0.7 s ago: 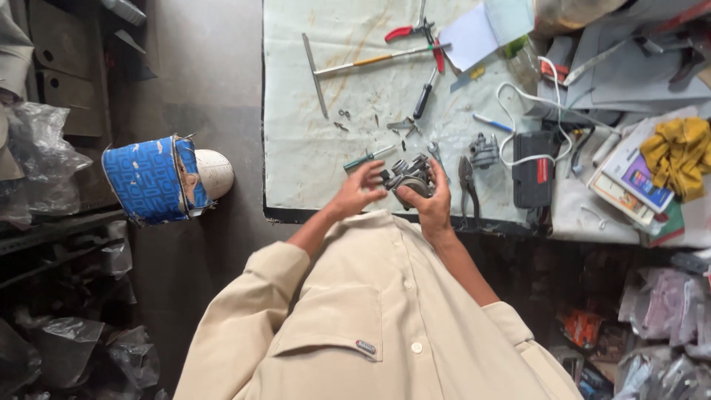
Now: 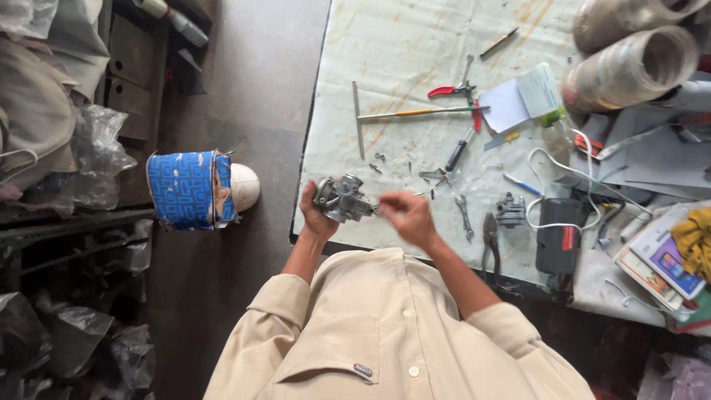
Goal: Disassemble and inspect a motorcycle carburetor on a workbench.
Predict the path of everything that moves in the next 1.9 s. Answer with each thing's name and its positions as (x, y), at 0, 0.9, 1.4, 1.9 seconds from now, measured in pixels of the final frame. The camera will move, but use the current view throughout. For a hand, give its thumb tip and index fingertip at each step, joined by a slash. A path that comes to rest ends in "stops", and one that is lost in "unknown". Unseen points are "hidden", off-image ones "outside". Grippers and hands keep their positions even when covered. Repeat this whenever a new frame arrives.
grey metal carburetor: (343, 199) (369, 202) (365, 219) (368, 226)
small metal screw part: (380, 157) (399, 161) (408, 163) (381, 225)
left hand: (304, 180)/(338, 176) (346, 167)/(376, 183) (345, 183)/(371, 198) (352, 189)/(378, 207)
right hand: (381, 209)/(380, 198) (380, 165)/(382, 163) (406, 166)/(406, 164) (388, 230)/(387, 222)

